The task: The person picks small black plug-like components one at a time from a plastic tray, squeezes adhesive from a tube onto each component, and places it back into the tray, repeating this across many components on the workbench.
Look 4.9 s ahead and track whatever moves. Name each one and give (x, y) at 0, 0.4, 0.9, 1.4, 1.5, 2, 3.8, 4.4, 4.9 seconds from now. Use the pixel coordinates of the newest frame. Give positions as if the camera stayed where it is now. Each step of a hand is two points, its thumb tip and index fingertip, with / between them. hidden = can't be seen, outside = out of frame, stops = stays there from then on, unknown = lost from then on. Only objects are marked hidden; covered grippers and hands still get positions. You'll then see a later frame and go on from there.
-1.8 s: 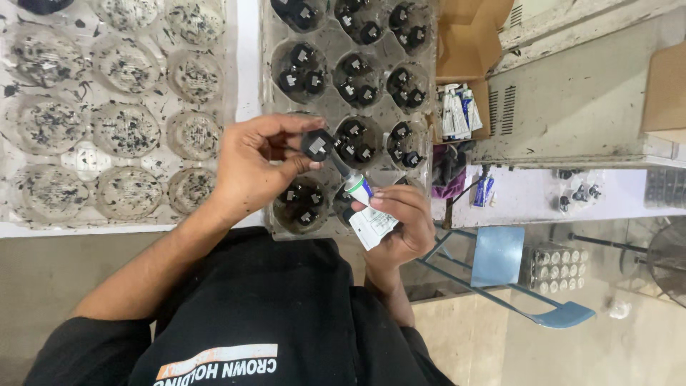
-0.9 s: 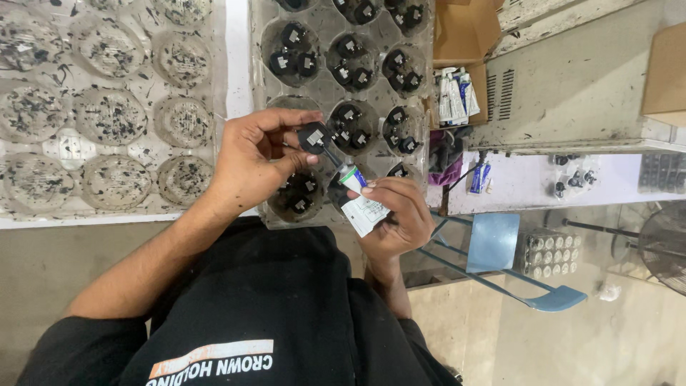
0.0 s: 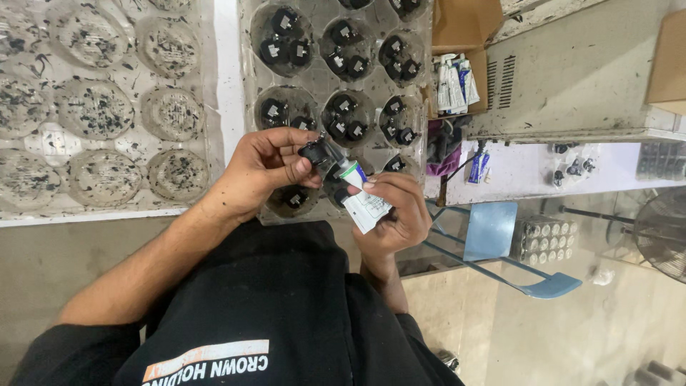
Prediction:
white adhesive tube: (359, 191) (359, 192) (467, 222) (498, 250) (500, 247) (475, 213) outside hidden hidden
stained clear plastic tray: (94, 39) (94, 39) (94, 39) (94, 39) (94, 39) (94, 39) (37, 67) outside (168, 39)
small black plug component: (316, 153) (315, 153) (354, 153) (387, 186) (387, 186) (401, 197) hidden hidden hidden
left hand: (307, 162)/(319, 141) (307, 161)/(321, 143) (350, 167)/(351, 139) (383, 200)/(372, 180) (383, 200)/(370, 180) (321, 158)/(311, 144) outside outside (106, 222)/(77, 208)
right hand: (351, 184)/(371, 184) (348, 185)/(369, 185) (456, 213)/(476, 224) (490, 242)/(507, 253) (492, 240)/(509, 250) (465, 207)/(483, 213) outside unknown

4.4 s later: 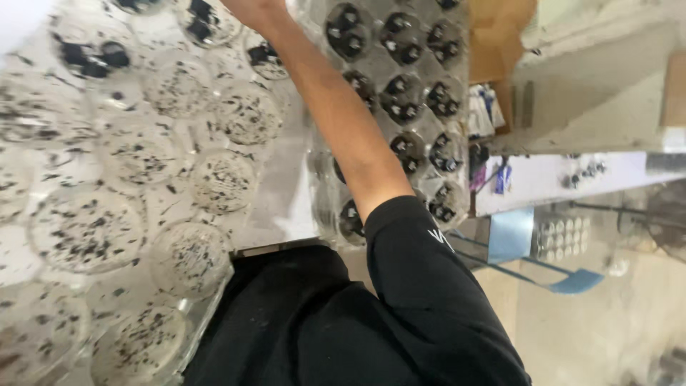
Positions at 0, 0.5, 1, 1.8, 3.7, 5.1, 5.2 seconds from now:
white adhesive tube: hidden hidden hidden (499, 97) (477, 184) (455, 230) (451, 235)
stained clear plastic tray: (141, 154) (302, 121) (402, 136) (425, 96) (417, 100) stops
small black plug component: hidden hidden hidden hidden (350, 23) (402, 185) (402, 188)
left hand: (52, 307)/(21, 300) (250, 265)/(233, 256) (336, 256)/(322, 258) (399, 228)/(401, 228) (338, 29)/(342, 9) (408, 198)/(404, 168) (407, 201)/(405, 172)

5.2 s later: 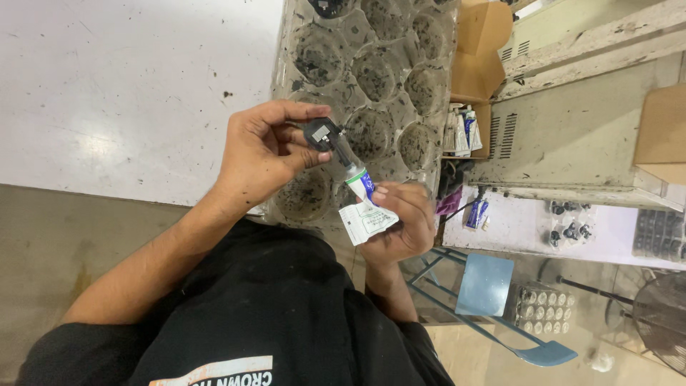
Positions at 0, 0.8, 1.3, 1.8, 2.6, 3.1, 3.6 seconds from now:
white adhesive tube: (364, 199) (358, 199) (359, 199) (393, 165) (392, 183) (366, 196) (366, 195)
small black plug component: (319, 133) (317, 142) (317, 143) (322, 149) (324, 160) stops
left hand: (325, 152)/(324, 114) (323, 160)/(324, 122) (321, 160)/(326, 127) (317, 156)/(326, 141) (319, 170)/(326, 151) (314, 173)/(328, 154) (316, 170)/(329, 158)
right hand: (359, 194)/(380, 196) (351, 195)/(372, 198) (354, 197)/(373, 198) (402, 176)/(405, 160) (386, 189)/(403, 177) (359, 194)/(378, 194) (359, 194)/(377, 193)

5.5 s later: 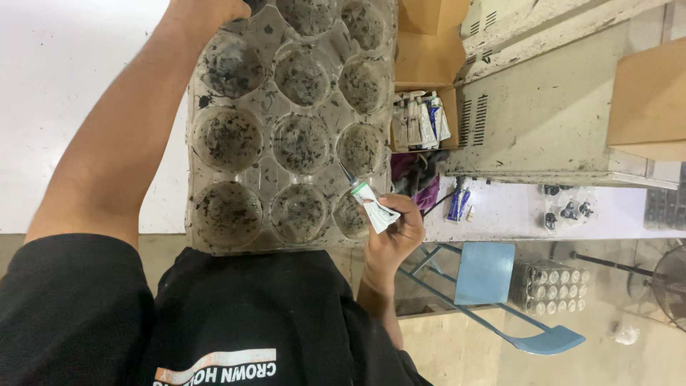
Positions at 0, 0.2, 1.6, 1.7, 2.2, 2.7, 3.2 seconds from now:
white adhesive tube: (371, 204) (359, 202) (310, 226) (310, 226) (310, 228) (346, 212) (323, 208)
small black plug component: hidden outside (266, 163) (268, 165) (269, 168) (276, 173) (278, 173)
right hand: (366, 205)/(381, 202) (359, 205)/(374, 200) (305, 216)/(326, 219) (301, 216)/(324, 221) (303, 216)/(323, 224) (349, 209)/(376, 209) (323, 207)/(347, 217)

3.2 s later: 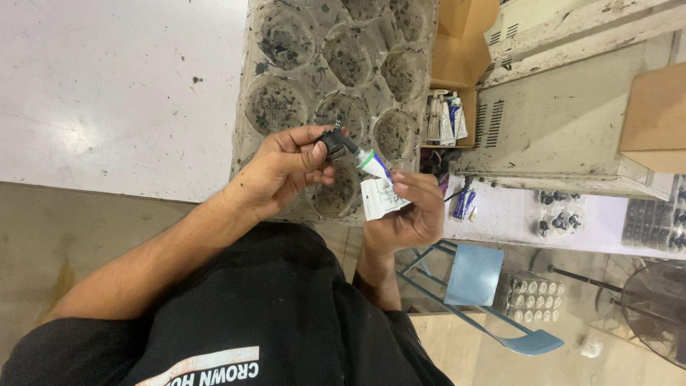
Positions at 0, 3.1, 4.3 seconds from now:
white adhesive tube: (378, 177) (416, 166) (348, 171)
left hand: (323, 147)/(341, 135) outside (301, 133)/(309, 92)
right hand: (377, 176)/(402, 186) (418, 169)/(419, 163) (361, 170)/(363, 175)

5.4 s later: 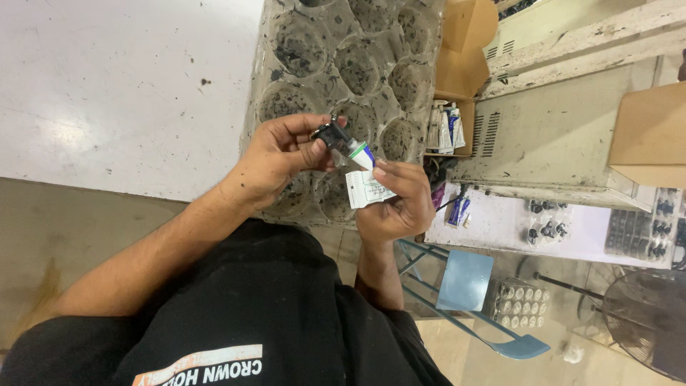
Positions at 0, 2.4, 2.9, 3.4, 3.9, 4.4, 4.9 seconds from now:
white adhesive tube: (367, 168) (420, 189) (404, 166) (362, 159) (350, 170) (355, 168) (359, 159)
small black plug component: hidden hidden hidden (312, 89) (313, 104) (320, 111) (322, 111)
right hand: (364, 167)/(380, 173) (418, 189)/(433, 187) (400, 169)/(413, 163) (359, 157)/(375, 165) (354, 165)/(363, 173) (361, 168)/(370, 173) (365, 163)/(374, 168)

